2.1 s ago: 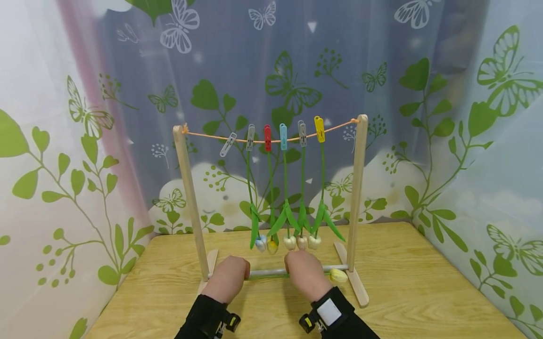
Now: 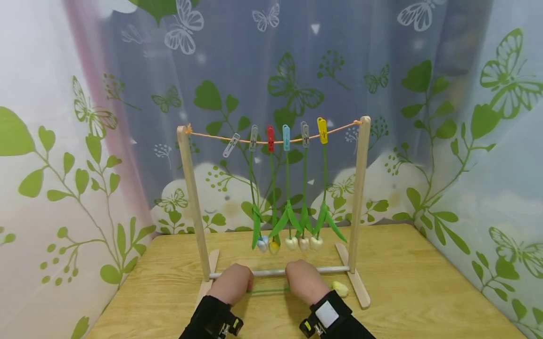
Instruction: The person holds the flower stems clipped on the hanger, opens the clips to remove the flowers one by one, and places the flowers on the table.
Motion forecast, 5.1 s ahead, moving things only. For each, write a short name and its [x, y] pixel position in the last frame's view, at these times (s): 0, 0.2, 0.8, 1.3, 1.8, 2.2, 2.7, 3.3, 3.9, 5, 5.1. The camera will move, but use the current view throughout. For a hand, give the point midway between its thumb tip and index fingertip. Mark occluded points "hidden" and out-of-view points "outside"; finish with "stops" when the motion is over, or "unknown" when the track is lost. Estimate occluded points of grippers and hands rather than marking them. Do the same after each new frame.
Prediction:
left hand: [250, 281] [249, 281] [249, 285] [249, 284] [250, 285] [253, 282] [248, 264] [241, 219] [247, 196] [250, 165] [251, 164]
right hand: [292, 274] [291, 274] [291, 277] [291, 279] [287, 281] [280, 278] [279, 275] [278, 275] [279, 276] stops

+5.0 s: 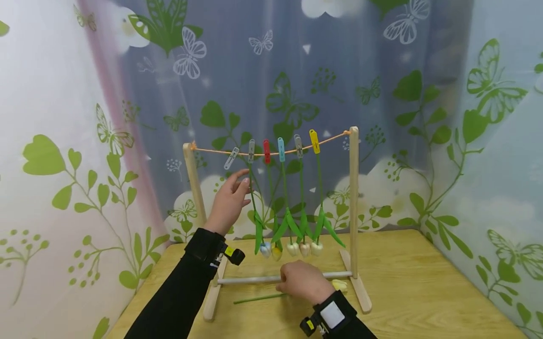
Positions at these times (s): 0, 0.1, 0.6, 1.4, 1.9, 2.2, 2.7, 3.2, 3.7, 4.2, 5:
gray translucent clothespin: [251, 152] [251, 152] [251, 152] [251, 152] [251, 152] [251, 152] [251, 152] [251, 152] [251, 152] [251, 152] [246, 162]
right hand: [280, 283] [280, 283] [280, 284] [280, 284] [279, 285] [275, 287] [281, 282] [287, 266] [286, 221] [270, 161] [252, 153]

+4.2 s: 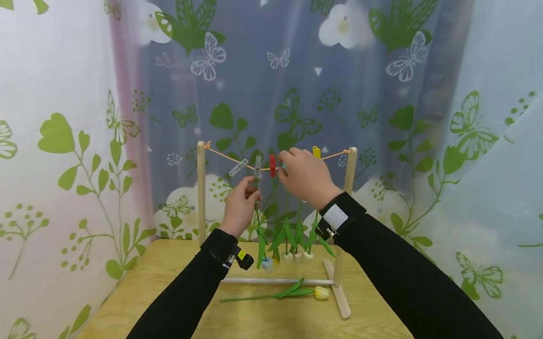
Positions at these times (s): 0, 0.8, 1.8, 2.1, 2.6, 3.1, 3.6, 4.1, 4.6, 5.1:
left hand: [262, 185] [262, 183] [262, 184] [263, 185] [262, 188] stops
right hand: [279, 167] [262, 158] [260, 163] [261, 165] [260, 167] [261, 167] [262, 167] [262, 158] [264, 153] [267, 177]

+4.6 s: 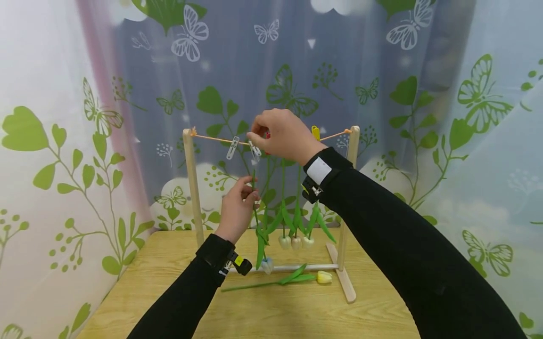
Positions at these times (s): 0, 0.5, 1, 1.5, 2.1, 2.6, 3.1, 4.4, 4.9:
pale blue tulip: [257, 223] [258, 219] [264, 217] [266, 214] [267, 213] [268, 214] [271, 213] [287, 195] [286, 197]
left hand: [258, 185] [256, 181] [259, 179] [261, 176] [260, 176] [259, 178] [255, 181] [246, 194] [240, 197]
right hand: [253, 140] [260, 166] [263, 193] [261, 206] [264, 215] [267, 218] [273, 216] [298, 194] [295, 195]

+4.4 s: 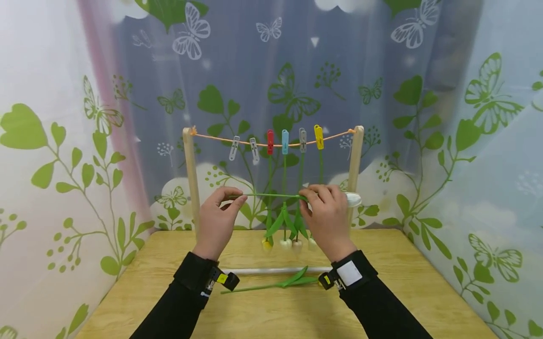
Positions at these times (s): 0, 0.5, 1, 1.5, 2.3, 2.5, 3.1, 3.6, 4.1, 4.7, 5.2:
pale blue tulip: [288, 196] [287, 198] [288, 207] [287, 212] [287, 216] [288, 216] [290, 218] [290, 222] [290, 222] [289, 228] [288, 229]
left hand: [246, 195] [240, 197] [239, 205] [237, 208] [242, 212] [243, 213] [246, 216] [245, 219] [246, 220] [247, 225] [247, 226]
right hand: [300, 195] [297, 196] [295, 205] [292, 210] [290, 212] [291, 213] [294, 215] [294, 218] [295, 220] [294, 224] [292, 226]

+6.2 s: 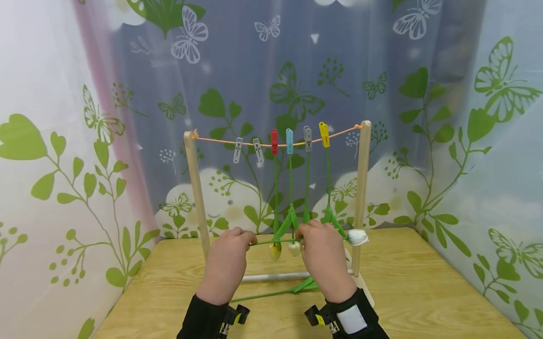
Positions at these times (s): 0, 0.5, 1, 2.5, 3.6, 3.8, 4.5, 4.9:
pale blue tulip: [295, 239] [295, 244] [294, 245] [292, 254] [291, 261] [291, 261] [290, 268] [290, 271]
left hand: [252, 240] [253, 241] [252, 243] [251, 250] [252, 254] [252, 255] [252, 261] [252, 264]
right hand: [300, 235] [299, 238] [298, 240] [296, 246] [295, 252] [296, 253] [296, 260] [294, 261]

